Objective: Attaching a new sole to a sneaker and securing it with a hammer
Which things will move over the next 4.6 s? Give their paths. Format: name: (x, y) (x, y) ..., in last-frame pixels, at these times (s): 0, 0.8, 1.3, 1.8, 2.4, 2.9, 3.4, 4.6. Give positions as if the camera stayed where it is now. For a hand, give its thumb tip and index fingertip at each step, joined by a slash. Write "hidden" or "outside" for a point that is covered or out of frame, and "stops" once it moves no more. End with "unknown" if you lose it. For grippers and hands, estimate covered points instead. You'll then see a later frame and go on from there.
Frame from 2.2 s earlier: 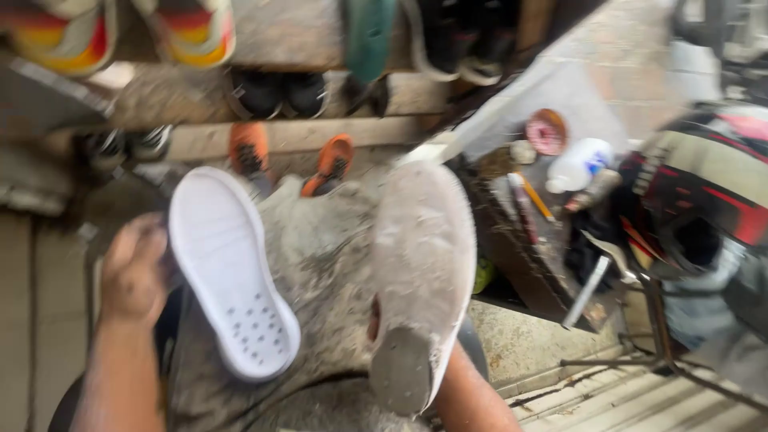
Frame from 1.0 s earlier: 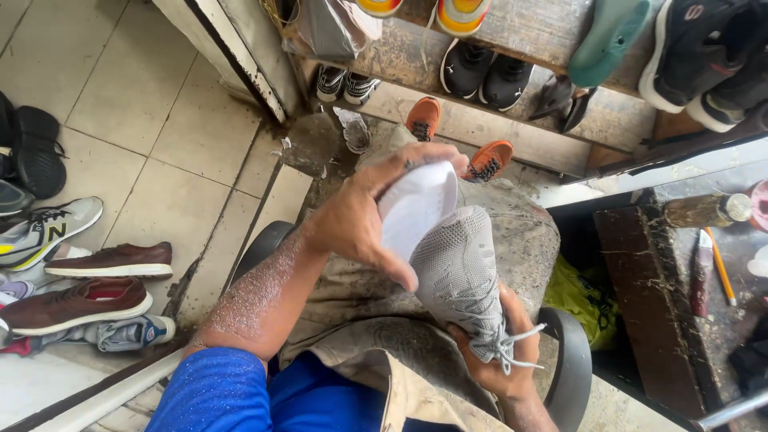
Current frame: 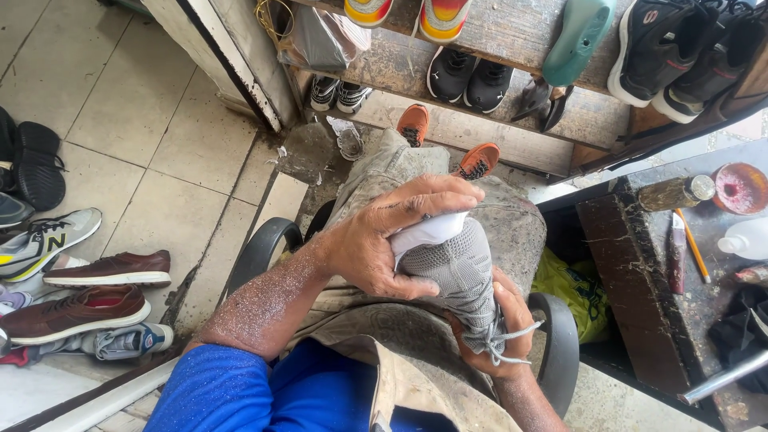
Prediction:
white rubber sole: (426, 232) (427, 234) (433, 228) (420, 225) (436, 216) (443, 216) (480, 156) (442, 185)
gray knit sneaker: (458, 276) (459, 278) (463, 275) (483, 252) (484, 241) (487, 238) (497, 216) (459, 224)
left hand: (437, 294)/(471, 205) (439, 289)/(470, 208) (444, 278)/(475, 203) (452, 186)/(511, 147) (476, 140)/(510, 120) (476, 132)/(508, 117) (481, 194)/(502, 137) (437, 215)/(417, 162)
right hand: (452, 320)/(496, 288) (453, 319)/(494, 288) (458, 319)/(500, 283) (475, 310)/(515, 258) (476, 291)/(518, 241) (470, 289)/(511, 239) (474, 254)/(517, 227) (457, 194)/(465, 152)

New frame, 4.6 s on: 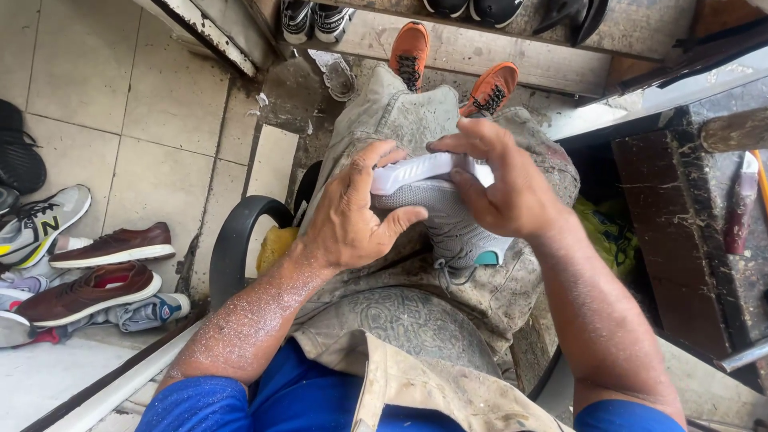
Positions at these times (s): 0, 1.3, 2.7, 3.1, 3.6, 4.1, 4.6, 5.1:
white rubber sole: (430, 170) (432, 177) (446, 182) (434, 173) (430, 169) (438, 176) (439, 180) (444, 184)
left hand: (424, 214)/(393, 144) (423, 216)/(399, 152) (419, 219)/(420, 172) (409, 207)/(405, 161) (416, 203)/(411, 159) (419, 202)/(412, 162) (417, 205)/(411, 167) (428, 210)/(420, 170)
right hand: (453, 176)/(459, 121) (457, 200)/(450, 137) (496, 205)/(468, 161) (470, 184)/(471, 155) (472, 175)/(482, 138) (469, 187)/(484, 157) (469, 184)/(487, 149) (475, 200)/(485, 175)

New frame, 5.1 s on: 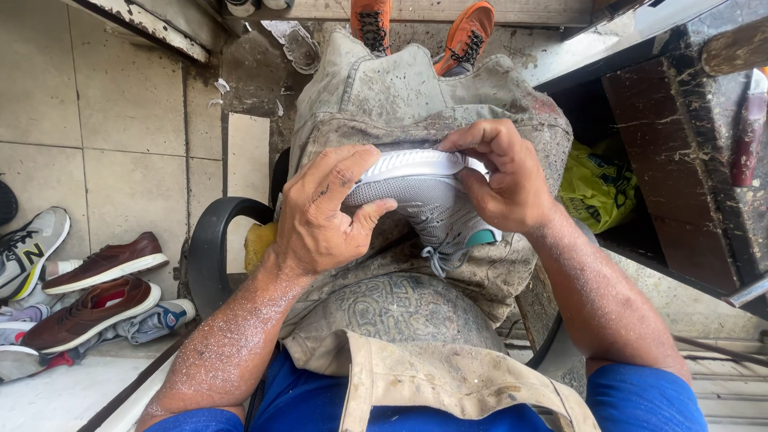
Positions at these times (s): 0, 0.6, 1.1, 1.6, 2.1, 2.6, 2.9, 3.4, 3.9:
white rubber sole: (414, 162) (434, 172) (443, 172) (441, 179) (456, 171) (499, 175) (560, 158) (468, 201) (458, 182)
gray knit sneaker: (432, 206) (446, 219) (440, 221) (449, 230) (464, 238) (504, 245) (523, 238) (479, 250) (477, 229)
left hand: (397, 198)/(381, 154) (414, 213)/(401, 167) (423, 216)/(412, 172) (429, 222)/(414, 177) (455, 236)/(445, 184) (518, 246)/(511, 153) (577, 236)/(581, 166) (528, 234)/(543, 128) (437, 241)/(482, 129)
right hand: (453, 172)/(460, 144) (477, 172)/(441, 153) (485, 206)/(450, 162) (458, 182)/(449, 159) (443, 187)/(463, 174) (496, 191)/(520, 150) (527, 243)/(559, 157) (494, 266)/(532, 179) (471, 247)/(510, 160)

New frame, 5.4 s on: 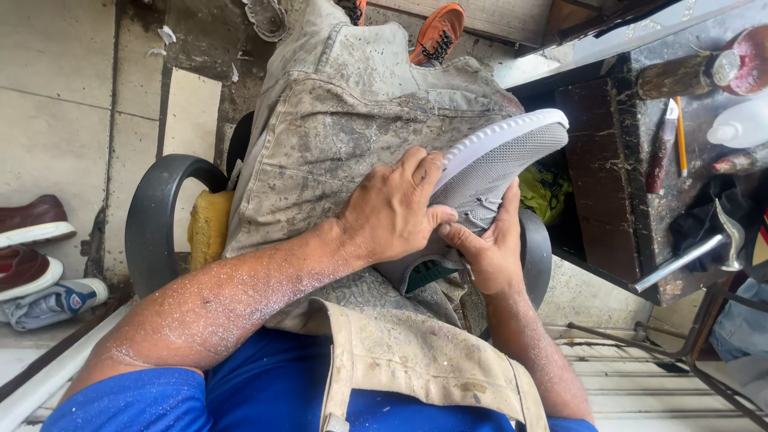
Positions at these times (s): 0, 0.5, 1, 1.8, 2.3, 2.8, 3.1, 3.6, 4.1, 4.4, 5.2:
white rubber sole: (466, 151) (489, 143) (431, 182) (555, 229) (414, 241) (419, 211) (402, 185) (384, 203) (393, 200) (372, 190) (319, 168)
gray knit sneaker: (474, 198) (479, 194) (458, 221) (497, 296) (431, 113) (444, 123) (414, 130) (408, 140) (426, 133) (397, 133) (360, 117)
left hand: (460, 214)/(439, 157) (492, 201)/(452, 143) (522, 178)/(549, 135) (505, 284)/(536, 250) (395, 42)/(427, 25) outside (464, 54)/(427, 58) (462, 88)/(427, 78) (475, 123)/(449, 95) (432, 104)/(419, 85) (388, 68)/(383, 69)
right hand: (434, 220)/(494, 157) (426, 226)/(520, 165) (420, 246)/(502, 184) (474, 255)/(426, 251) (569, 47)/outside (575, 169)/(491, 9) (474, 181)/(434, 77) (384, 217)/(403, 205) (407, 208)/(417, 195) (394, 200)/(392, 186) (332, 189)/(333, 174)

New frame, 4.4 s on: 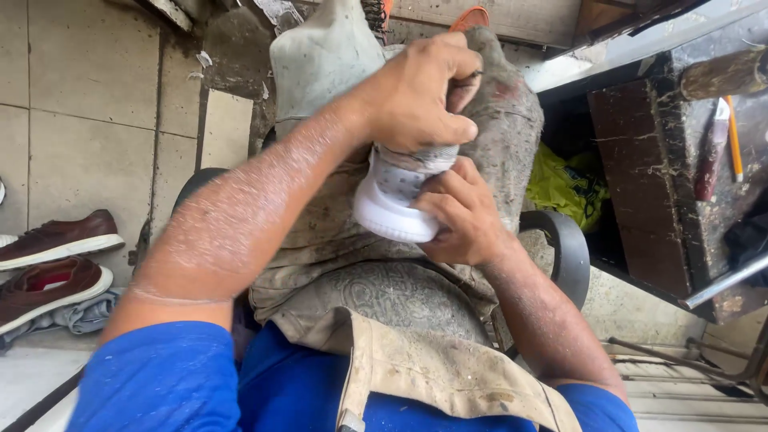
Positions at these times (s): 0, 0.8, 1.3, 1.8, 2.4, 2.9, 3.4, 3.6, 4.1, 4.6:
white rubber sole: (396, 206) (344, 186) (412, 207) (430, 221) (458, 216) (515, 191) (521, 142) (529, 125) (524, 106) (514, 93)
gray knit sneaker: (420, 150) (384, 135) (430, 163) (440, 137) (461, 132) (513, 107) (529, 65) (539, 45) (537, 47) (528, 32)
left hand: (455, 121)/(442, 102) (411, 87)/(406, 88) (461, 113)/(463, 103) (409, 246)/(422, 202) (446, 207)/(447, 198) (497, 182)/(502, 179) (509, 157)/(505, 122) (520, 147)/(511, 101) (514, 135)/(504, 82) (527, 121)/(500, 69)
right hand: (418, 216)/(416, 202) (357, 206)/(357, 191) (423, 230)/(444, 214) (440, 220)/(452, 210) (470, 209)/(485, 204) (513, 189)/(542, 176) (514, 165)/(550, 132) (519, 151)/(558, 115) (517, 141)/(552, 100) (516, 131)/(542, 83)

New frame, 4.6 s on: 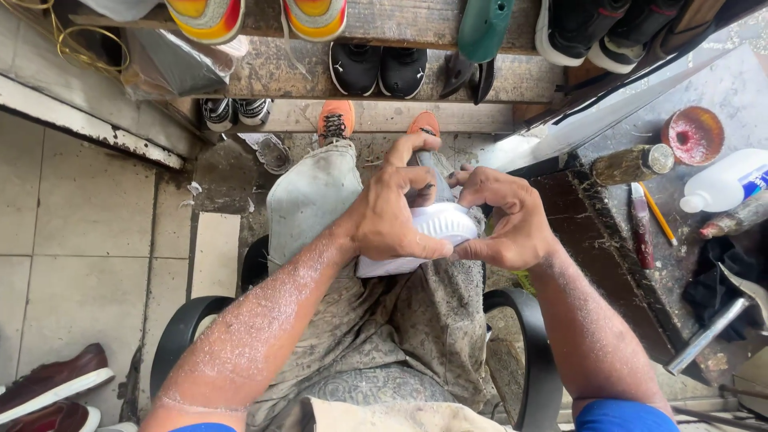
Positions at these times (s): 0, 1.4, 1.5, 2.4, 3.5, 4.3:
white rubber sole: (434, 228) outside outside (380, 241) (391, 216) (379, 241)
gray knit sneaker: (434, 182) (513, 393) (504, 383) (367, 287) (377, 254) (378, 273)
knife with dark red handle: (641, 226) (641, 226) (641, 226) (639, 217) (404, 263) (383, 272)
left hand: (449, 250)/(419, 212) outside outside (291, 241)/(289, 220) (338, 281)/(322, 200) (328, 311)/(352, 223)
right hand: (444, 256)/(456, 216) outside/(588, 424) outside/(563, 392) (644, 241)/(649, 239) (420, 295)/(413, 272) (399, 302)/(390, 275)

